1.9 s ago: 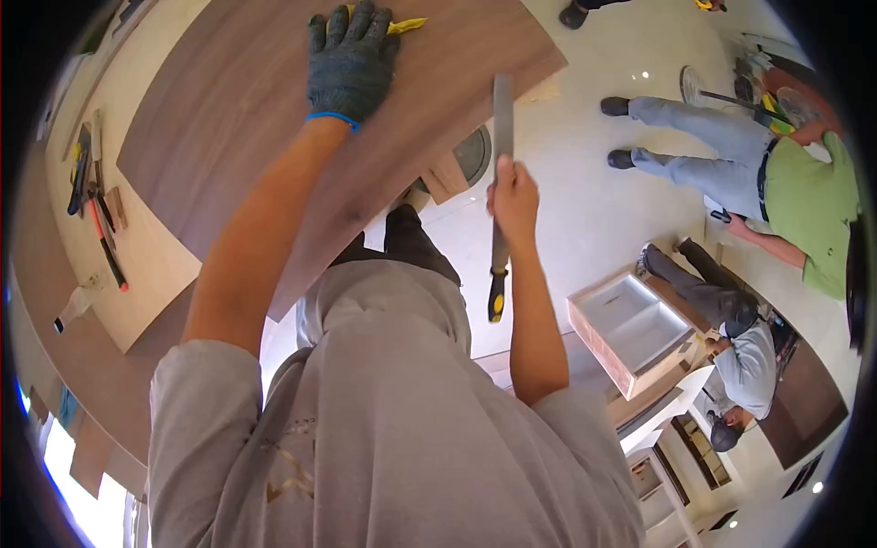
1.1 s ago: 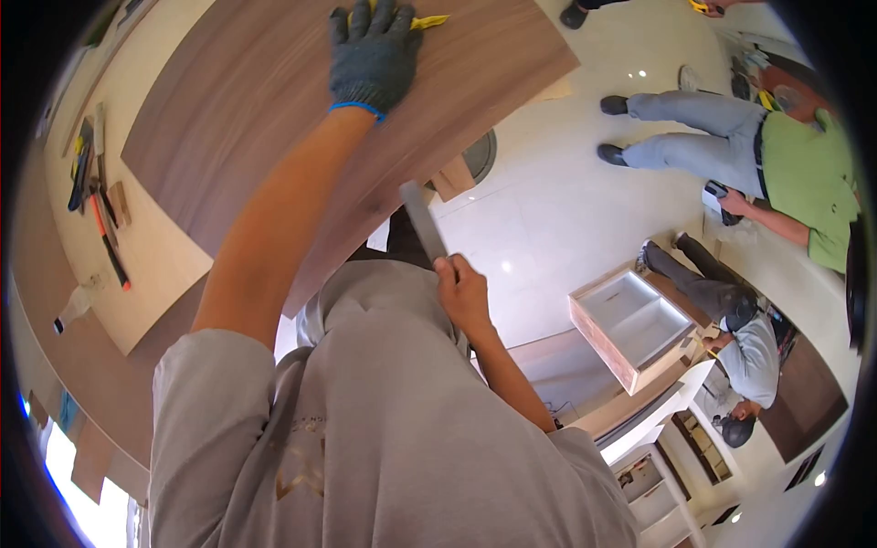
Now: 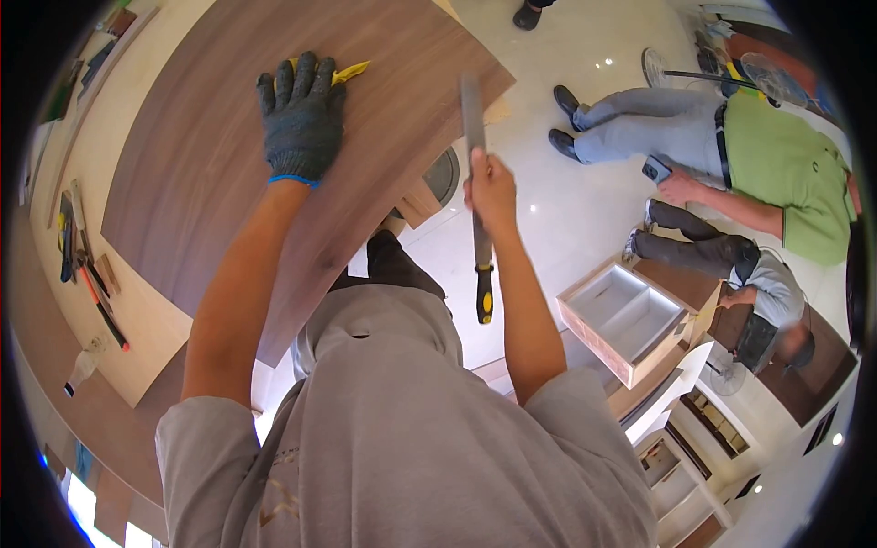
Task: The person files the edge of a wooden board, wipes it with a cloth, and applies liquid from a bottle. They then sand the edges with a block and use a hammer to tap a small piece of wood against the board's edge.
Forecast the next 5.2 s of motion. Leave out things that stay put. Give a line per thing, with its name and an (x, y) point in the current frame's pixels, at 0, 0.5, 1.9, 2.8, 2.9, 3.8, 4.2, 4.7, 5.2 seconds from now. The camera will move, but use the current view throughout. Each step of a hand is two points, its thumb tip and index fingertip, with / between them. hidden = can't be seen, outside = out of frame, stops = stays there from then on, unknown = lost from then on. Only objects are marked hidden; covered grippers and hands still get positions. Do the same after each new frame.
flat file with black and yellow handle: (480, 200) (506, 168) (524, 154) (521, 175) (510, 206) (468, 264) (527, 287) (510, 288) (518, 279)
yellow cloth: (345, 73) (345, 73) (349, 73) (355, 89) (356, 87) (354, 85) (486, 172) (368, 293) (486, 169)
left hand: (337, 89)/(327, 59) (338, 90)/(330, 59) (338, 88)/(331, 59) (346, 103)/(337, 72) (345, 103)/(337, 73) (345, 100)/(336, 68) (473, 177)/(485, 144) (355, 302)/(357, 275) (472, 178)/(487, 148)
right hand: (475, 148)/(472, 178) (504, 114)/(497, 143) (521, 96)/(515, 124) (522, 113)/(514, 139) (509, 142)/(504, 169) (449, 234)/(454, 247) (528, 264)/(520, 281) (511, 262)/(506, 280) (522, 254)/(513, 270)

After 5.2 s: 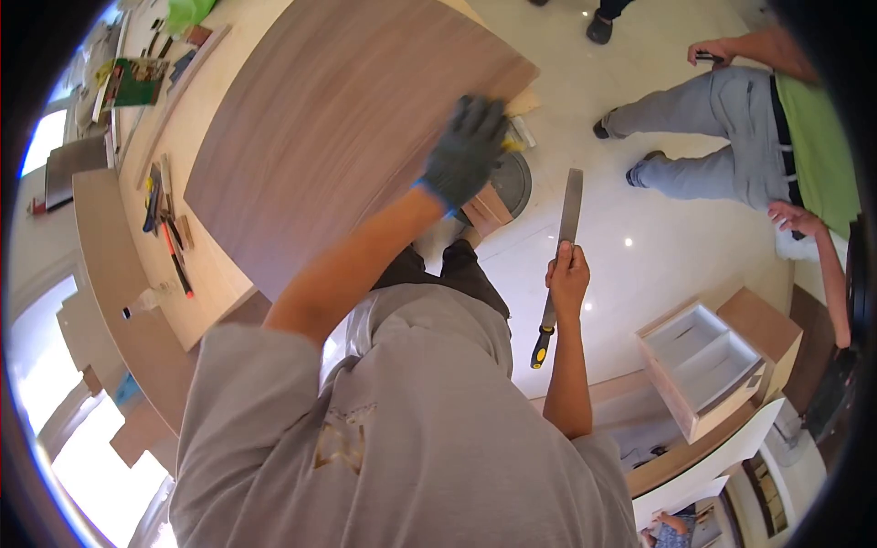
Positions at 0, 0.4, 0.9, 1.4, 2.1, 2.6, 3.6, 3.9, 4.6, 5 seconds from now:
flat file with black and yellow handle: (560, 271) (556, 284) (519, 326) (502, 357) (504, 336) (553, 361) (569, 389) (574, 397) (553, 389) (564, 395)
yellow cloth: (508, 142) (437, 238) (461, 212) (399, 269) (390, 250) (365, 115) (677, 370) (686, 344) (701, 278) (807, 229)
left hand: (496, 153)/(504, 121) (426, 250)/(424, 216) (452, 222)/(448, 188) (390, 278)/(385, 250) (385, 256)/(375, 223) (373, 132)/(364, 102) (685, 372)/(686, 360) (622, 270)/(624, 262) (722, 271)/(720, 259) (832, 238)/(838, 190)
right hand: (565, 242)/(557, 262) (556, 253)/(550, 273) (524, 295)/(519, 317) (505, 335)/(500, 353) (500, 318)/(501, 329) (554, 346)/(548, 352) (552, 381)/(538, 389) (582, 386)/(567, 394) (555, 375)/(544, 388) (568, 383)/(556, 395)

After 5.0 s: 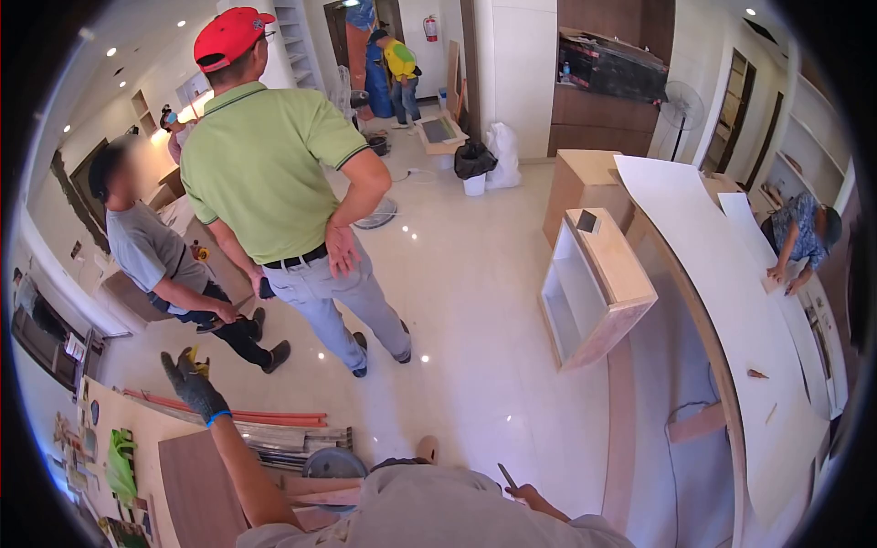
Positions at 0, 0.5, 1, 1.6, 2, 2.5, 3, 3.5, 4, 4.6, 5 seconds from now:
brown wood-grain board: (206, 490) (206, 490) (206, 490) (206, 490) (206, 490) (206, 490) (208, 532) (214, 534) (217, 538) (226, 545) outside
flat file with black and yellow handle: (518, 493) (514, 497) (517, 510) (499, 483) (448, 478) (351, 490) (273, 459) (270, 475) outside outside outside
yellow cloth: (196, 360) (379, 418) (344, 482) (314, 537) outside outside outside outside outside outside outside
left hand: (181, 356)/(173, 346) (378, 396)/(374, 381) (404, 432)/(407, 415) (330, 494)/(327, 488) outside outside outside outside outside outside outside
right hand: (501, 488)/(514, 501) (497, 492)/(510, 506) (500, 505)/(510, 520) (497, 485)/(507, 497) (447, 472)/(462, 479) (347, 473)/(364, 485) (256, 444)/(270, 446) (260, 468)/(270, 467) outside outside outside

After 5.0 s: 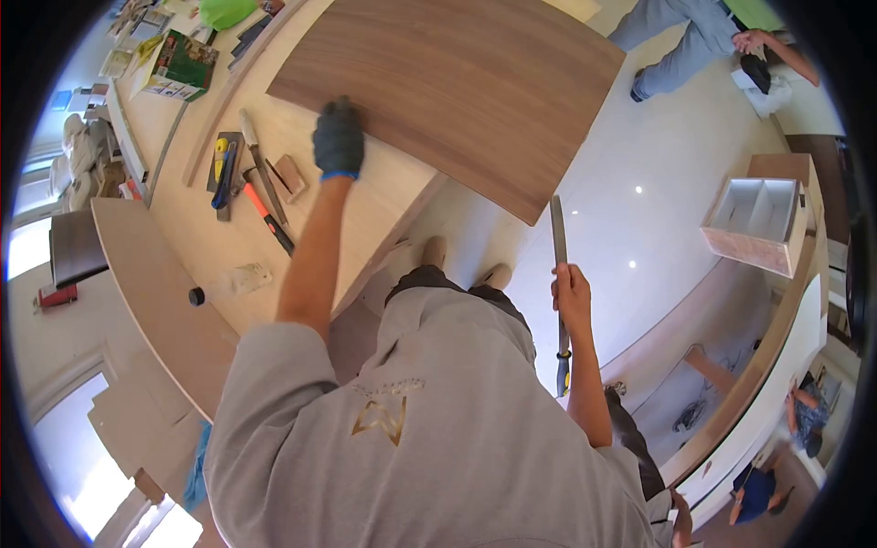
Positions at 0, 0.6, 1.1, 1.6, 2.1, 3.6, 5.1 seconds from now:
brown wood-grain board: (463, 85) (463, 85) (463, 85) (463, 85) (463, 85) (463, 85) (519, 78)
flat file with black and yellow handle: (563, 295) (536, 305) (513, 286) (341, 197) (273, 228) stops
yellow cloth: (373, 156) (429, 177) (352, 144) (327, 151) stops
small wooden sanding block: (288, 178) (288, 178) (288, 178) (288, 178) hidden (400, 206) (474, 156)
left hand: (354, 112)/(343, 99) (409, 161)/(419, 137) (325, 128)/(325, 108) (359, 226)/(365, 206) (280, 221)/(264, 217) (359, 207)/(394, 192) (456, 148)/(466, 154)
right hand: (559, 262)/(551, 275) (533, 279)/(534, 291) (498, 269)/(510, 265) (327, 182)/(327, 158) (282, 205)/(285, 167) (419, 168)/(407, 150) (611, 154)/(598, 163)

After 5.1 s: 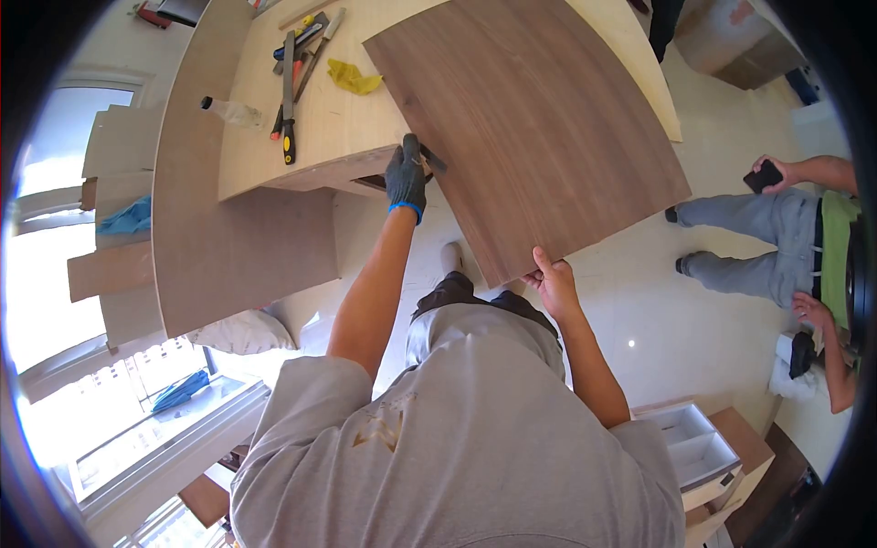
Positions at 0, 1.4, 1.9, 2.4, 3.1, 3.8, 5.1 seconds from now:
brown wood-grain board: (528, 130) (528, 154) (528, 153) (528, 153) (526, 156) (520, 155) (505, 76)
small wooden sanding block: (425, 155) (440, 190) (439, 190) (431, 180) (441, 204) (464, 239) (350, 244)
left hand: (408, 137)/(422, 149) (433, 183)/(435, 182) (429, 180)/(429, 175) (427, 177)/(420, 169) (438, 202)/(426, 190) (470, 241)/(454, 223) (331, 238)/(347, 230)
right hand: (538, 247)/(529, 248) (535, 248)/(528, 247) (536, 247)/(526, 248) (535, 248)/(526, 249) (536, 248)/(529, 247) (539, 244)/(532, 242) (531, 269)/(522, 278)

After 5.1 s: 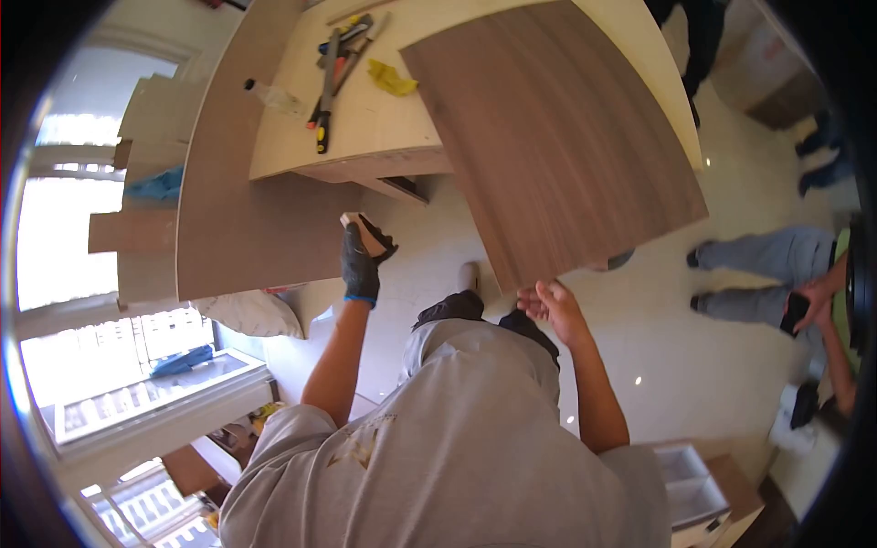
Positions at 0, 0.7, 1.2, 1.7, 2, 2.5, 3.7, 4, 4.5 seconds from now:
yellow cloth: (391, 79) (391, 79) (391, 79) (453, 99) (465, 179) (452, 157) (434, 14) (438, 28) (432, 11)
small wooden sanding block: (369, 234) (361, 106) (353, 105) stops
left hand: (351, 225)/(367, 221) (346, 96)/(359, 100) (352, 78)/(351, 74) (441, 115)/(448, 107) (440, 188)/(453, 177) (443, 175)/(448, 157) (451, 27)/(441, 14) (456, 40)/(441, 25) (455, 24)/(438, 11)
right hand: (540, 279)/(530, 289) (464, 202)/(466, 218) (404, 185)/(407, 194) (479, 230)/(469, 235) (493, 231)/(482, 236) (497, 230)/(485, 235) (482, 214)/(475, 220) (469, 271)/(464, 271) (468, 223)/(467, 223)

